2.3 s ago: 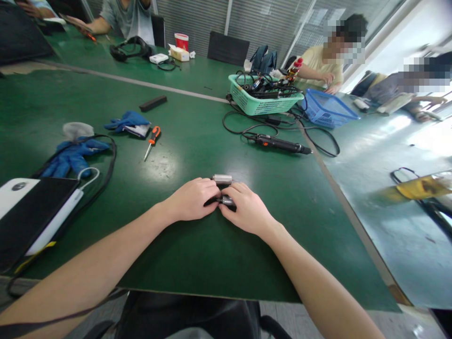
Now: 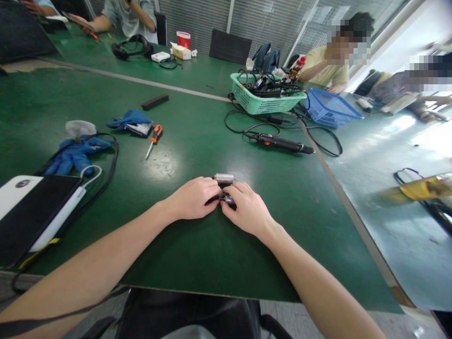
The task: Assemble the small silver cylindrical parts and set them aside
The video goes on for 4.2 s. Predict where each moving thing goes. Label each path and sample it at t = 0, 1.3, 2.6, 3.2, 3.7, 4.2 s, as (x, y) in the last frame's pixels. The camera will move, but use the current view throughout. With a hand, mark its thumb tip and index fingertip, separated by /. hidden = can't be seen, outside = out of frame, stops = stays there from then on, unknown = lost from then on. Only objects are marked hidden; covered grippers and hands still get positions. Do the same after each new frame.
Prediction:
silver cylindrical part with black end: (228, 199) (229, 198) (229, 198) (227, 199) (227, 200) (289, 182)
right hand: (225, 201)/(223, 198) (227, 201)/(226, 199) (226, 201)/(224, 196) (226, 201)/(219, 197) (226, 201)/(217, 199) (288, 186)/(280, 182)

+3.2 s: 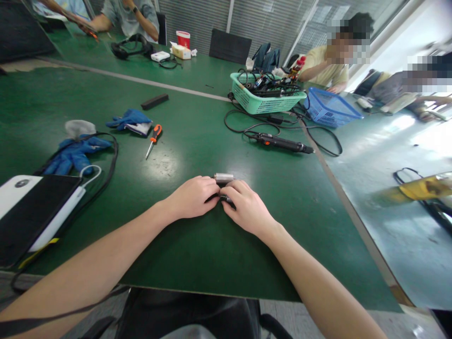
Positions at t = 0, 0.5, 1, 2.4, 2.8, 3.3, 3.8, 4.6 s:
silver cylindrical part with black end: (227, 199) (227, 200) (289, 182) (322, 191) stops
silver cylindrical part with black end: (224, 178) (224, 178) (224, 178) (224, 178) (223, 184) (225, 191) (225, 195) (225, 196)
left hand: (218, 198)/(216, 199) (220, 198)/(216, 200) (220, 198)/(218, 198) (214, 182)/(217, 172) (217, 188)/(219, 182) (215, 190)/(218, 188) (216, 194)/(217, 195) (215, 197)/(218, 196)
right hand: (226, 200)/(219, 196) (226, 201)/(217, 199) (287, 185)/(280, 181) (237, 184)/(233, 167) (225, 191)/(221, 180) (226, 195)/(219, 184) (222, 199)/(219, 193) (222, 199)/(221, 196)

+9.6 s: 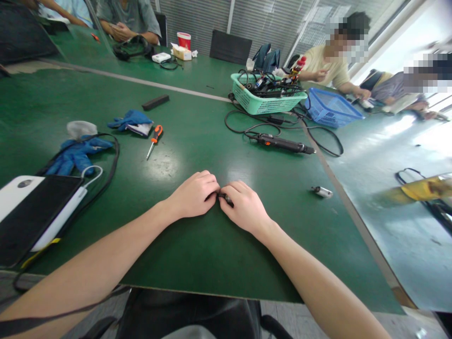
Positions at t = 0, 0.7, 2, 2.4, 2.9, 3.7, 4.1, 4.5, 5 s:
silver cylindrical part with black end: (323, 192) (323, 192) (323, 192) (323, 192) hidden hidden (238, 181) (237, 189) (226, 200)
silver cylindrical part with black end: (225, 197) (226, 197) (299, 176) (300, 176) (307, 179) (219, 187) (221, 182) (220, 180) (223, 182)
left hand: (217, 194)/(217, 196) (216, 194)/(217, 197) (214, 193)/(218, 196) (215, 193)/(219, 196) (215, 193)/(219, 196) (220, 194)/(218, 186) (214, 188)/(217, 183) (212, 184)/(217, 179) (215, 188)/(220, 181)
right hand: (223, 197)/(221, 199) (223, 197)/(222, 200) (296, 178)/(293, 176) (295, 177)/(294, 174) (298, 176)/(304, 183) (224, 196)/(220, 179) (240, 187)/(235, 177) (240, 193)/(236, 189) (228, 203)/(219, 196)

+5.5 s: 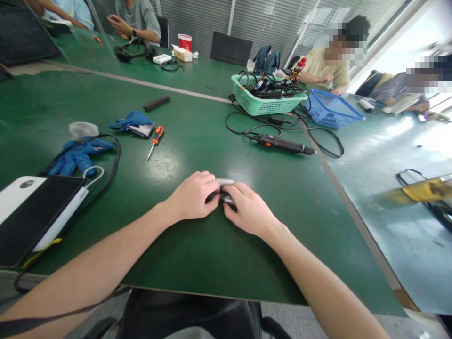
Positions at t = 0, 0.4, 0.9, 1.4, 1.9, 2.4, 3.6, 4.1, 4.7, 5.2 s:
left hand: (218, 196)/(216, 196) (217, 199)/(218, 199) (218, 199)/(219, 200) (218, 205)/(219, 203) (216, 205)/(217, 205) (215, 202)/(217, 203) (217, 202)/(217, 204) stops
right hand: (229, 204)/(221, 195) (228, 204)/(222, 197) (228, 205)/(223, 198) (229, 207)/(225, 203) (225, 207)/(224, 204) (225, 206)/(224, 204) (228, 205)/(227, 201) stops

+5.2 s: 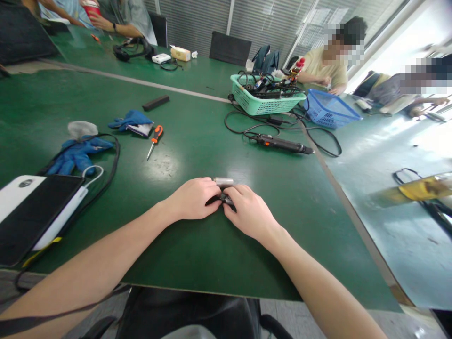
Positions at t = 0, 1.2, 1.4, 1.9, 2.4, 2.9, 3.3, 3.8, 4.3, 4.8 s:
silver cylindrical part with black end: (228, 200) (228, 200) (227, 201) (226, 202) (226, 202) (252, 197) (322, 189) (325, 181) (329, 195) (329, 195)
silver cylindrical part with black end: (224, 182) (224, 182) (224, 182) (224, 182) (224, 182) (224, 182) (224, 182) (223, 183) (222, 186) (222, 193)
left hand: (219, 202)/(218, 201) (218, 201)/(219, 203) (218, 201)/(219, 202) (218, 201)/(218, 202) (218, 201)/(217, 203) (217, 201)/(217, 202) (216, 201)/(215, 203) (216, 194)/(214, 197) (219, 192)/(217, 185) (223, 198)/(220, 193)
right hand: (228, 203)/(225, 199) (226, 201)/(225, 202) (225, 201)/(223, 201) (223, 202)/(222, 203) (224, 202)/(221, 203) (250, 197)/(247, 199) (319, 192)/(317, 191) (315, 183)/(318, 183) (226, 196)/(220, 185) (229, 200)/(219, 193)

